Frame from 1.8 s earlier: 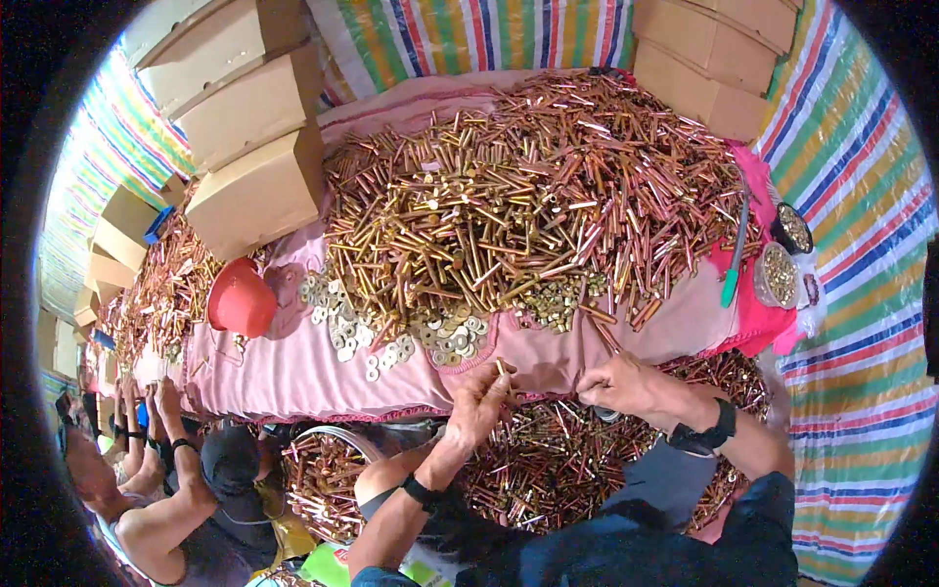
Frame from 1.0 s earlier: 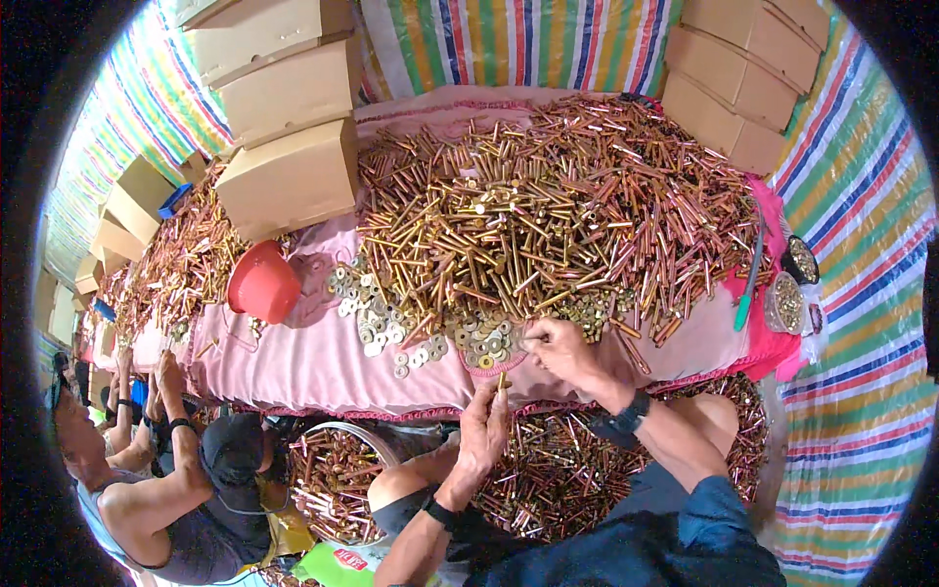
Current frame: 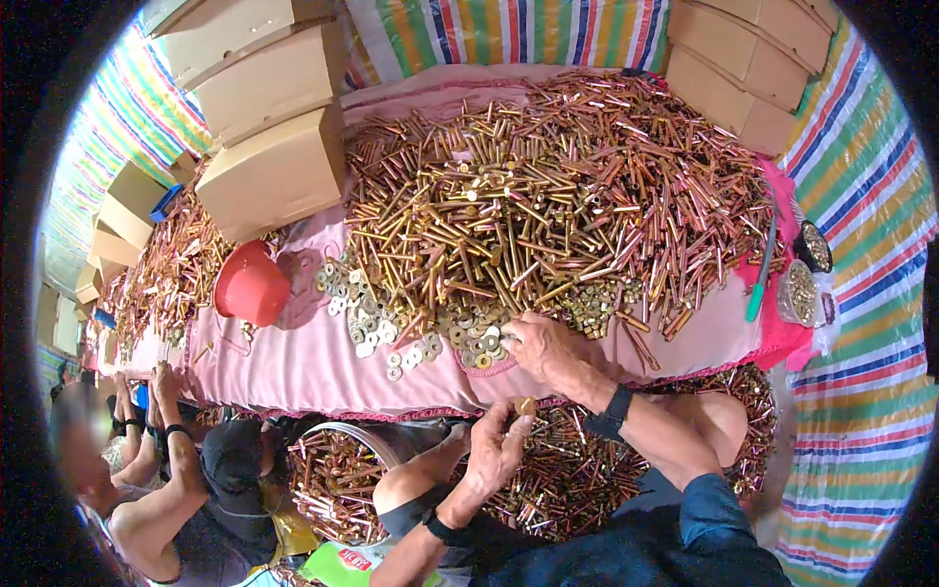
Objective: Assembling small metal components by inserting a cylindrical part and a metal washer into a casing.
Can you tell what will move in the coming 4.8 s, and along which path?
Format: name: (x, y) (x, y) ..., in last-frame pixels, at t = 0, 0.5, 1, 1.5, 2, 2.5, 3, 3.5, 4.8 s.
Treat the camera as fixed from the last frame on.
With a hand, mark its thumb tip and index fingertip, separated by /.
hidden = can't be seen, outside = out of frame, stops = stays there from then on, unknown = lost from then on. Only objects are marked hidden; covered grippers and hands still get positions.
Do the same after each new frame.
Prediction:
gold threaded bolt: (524, 408) (534, 411) (563, 413) (578, 380) (581, 385) (573, 394) (576, 394) (525, 346) (547, 347)
copper-colored metal sleeve: (640, 348) (640, 348) (640, 348) (651, 352) (619, 374) (590, 384) (591, 382) (529, 330) hidden
left hand: (529, 417)/(528, 402) (545, 416)/(553, 414) (571, 423)/(575, 417) (577, 394)/(576, 384) (579, 397)/(577, 385) (583, 399)/(584, 385) (581, 402)/(582, 396) (533, 347)/(543, 340) (548, 358)/(547, 340)
right hand: (504, 345)/(507, 330) (614, 392)/(615, 392) (728, 399)/(727, 391) (652, 364)/(650, 362) (635, 367)/(631, 359) (589, 389)/(593, 375) (583, 393)/(587, 381) (566, 339)/(580, 338) (571, 337)/(570, 325)

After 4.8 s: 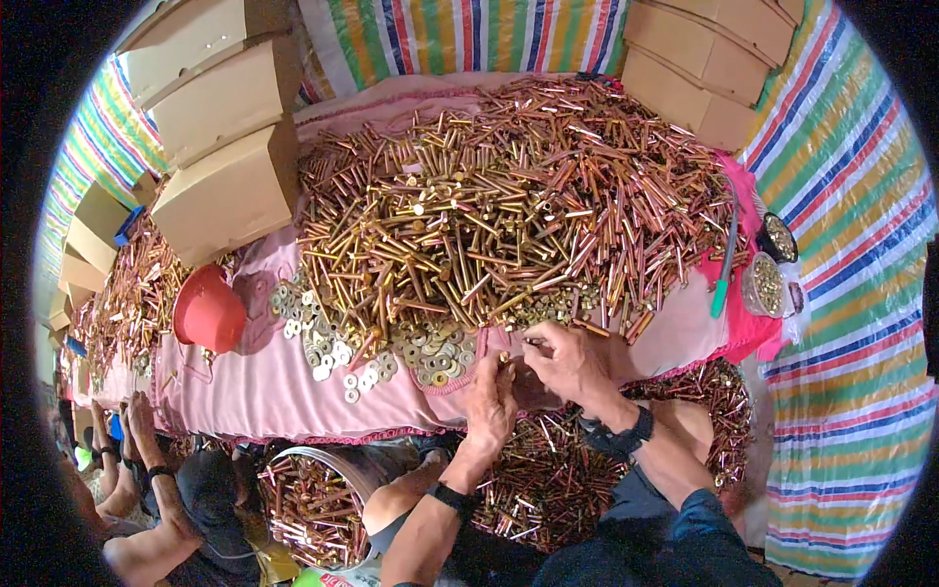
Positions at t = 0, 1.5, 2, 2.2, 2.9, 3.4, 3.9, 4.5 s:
small gold cone nut: (528, 340) (519, 355) (520, 360) (516, 361) (517, 365) (518, 370) hidden hidden
left hand: (506, 372)/(503, 354) (514, 389)/(516, 354) (515, 386)/(519, 350) (515, 390)/(519, 356) (514, 389)/(519, 356) (515, 389)/(518, 366) (512, 377)/(511, 374) (427, 367)/(434, 359)
right hand: (528, 349)/(526, 337) (519, 362)/(520, 348) (521, 366)/(524, 352) (518, 367)/(523, 356) (513, 377)/(526, 355) (509, 381)/(527, 363) (501, 330)/(522, 337) (482, 355)/(476, 345)

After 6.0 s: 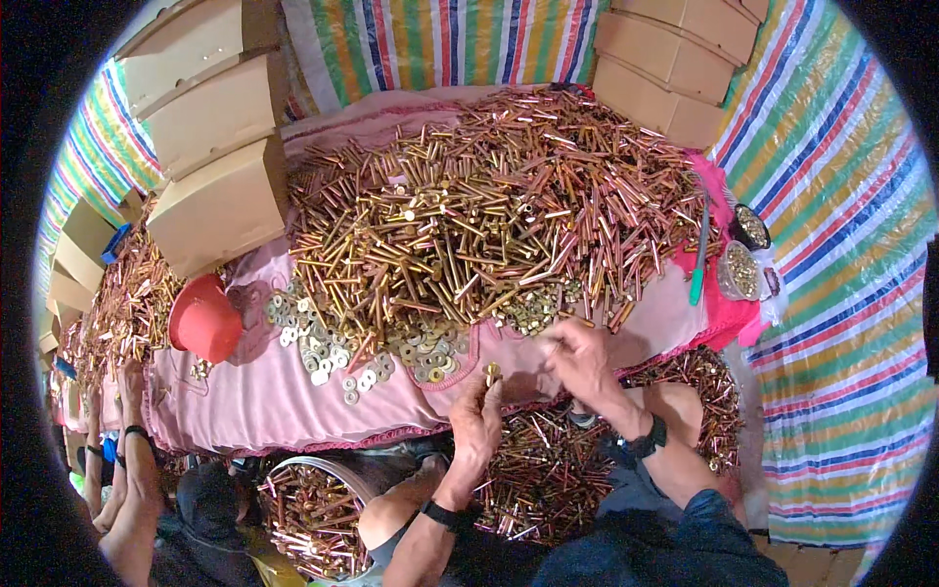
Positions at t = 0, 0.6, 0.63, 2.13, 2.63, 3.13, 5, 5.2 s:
gold threaded bolt: (491, 374) (510, 379) (511, 379) (490, 367) (509, 374) (509, 380) (637, 483) (618, 492)
copper-colored metal sleeve: hidden (540, 335) (532, 345) (490, 375) (505, 380) (504, 385) (632, 488) (612, 497)
small gold cone nut: hidden hidden hidden (510, 323) (517, 357) (522, 372) (670, 490) (662, 504)
left hand: (502, 383)/(500, 373) (513, 390)/(512, 380) (514, 391)/(513, 381) (494, 385)/(493, 375) (510, 387)/(506, 377) (498, 407)/(501, 378) (629, 496)/(635, 480) (603, 510)/(611, 495)
right hand: (545, 341)/(546, 339) (545, 333)/(547, 316) (538, 337)/(541, 314) (512, 329)/(510, 324) (523, 360)/(512, 348) (522, 372)/(532, 364) (681, 482)/(690, 466) (667, 508)/(672, 485)

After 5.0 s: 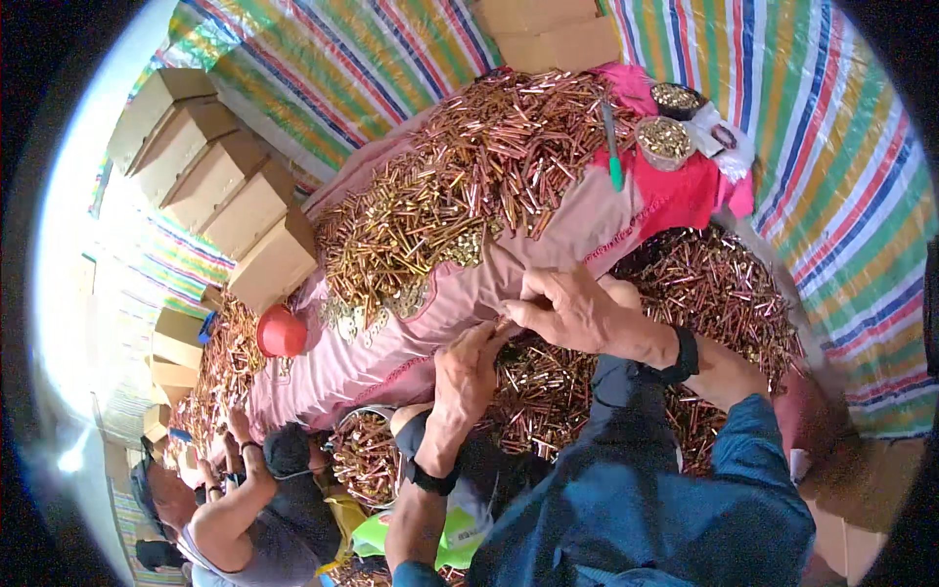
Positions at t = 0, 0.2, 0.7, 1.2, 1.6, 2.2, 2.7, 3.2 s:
gold threaded bolt: (500, 326) (493, 338) (471, 347) (496, 326) (502, 316) (509, 338) hidden hidden
copper-colored metal sleeve: (496, 330) (489, 343) (468, 351) (493, 329) (499, 319) (505, 340) hidden hidden
small gold cone nut: (508, 318) (496, 329) (459, 342) (496, 314) (500, 300) hidden hidden hidden
copper-colored metal sleeve: hidden hidden hidden hidden hidden (519, 230) (506, 241) (485, 259)
left hand: (496, 338)/(498, 323) (485, 356)/(486, 341) (467, 365)/(464, 349) (491, 342)/(489, 325) (496, 330)/(495, 314) (511, 331)/(508, 324) (432, 295)/(429, 295) (438, 290)/(432, 295)
right hand: (512, 308)/(531, 298) (498, 331)/(505, 313) (460, 350)/(462, 328) (502, 313)/(507, 300) (497, 298)/(508, 291) (519, 238)/(536, 240) (510, 257)/(520, 263) (486, 275)/(496, 279)

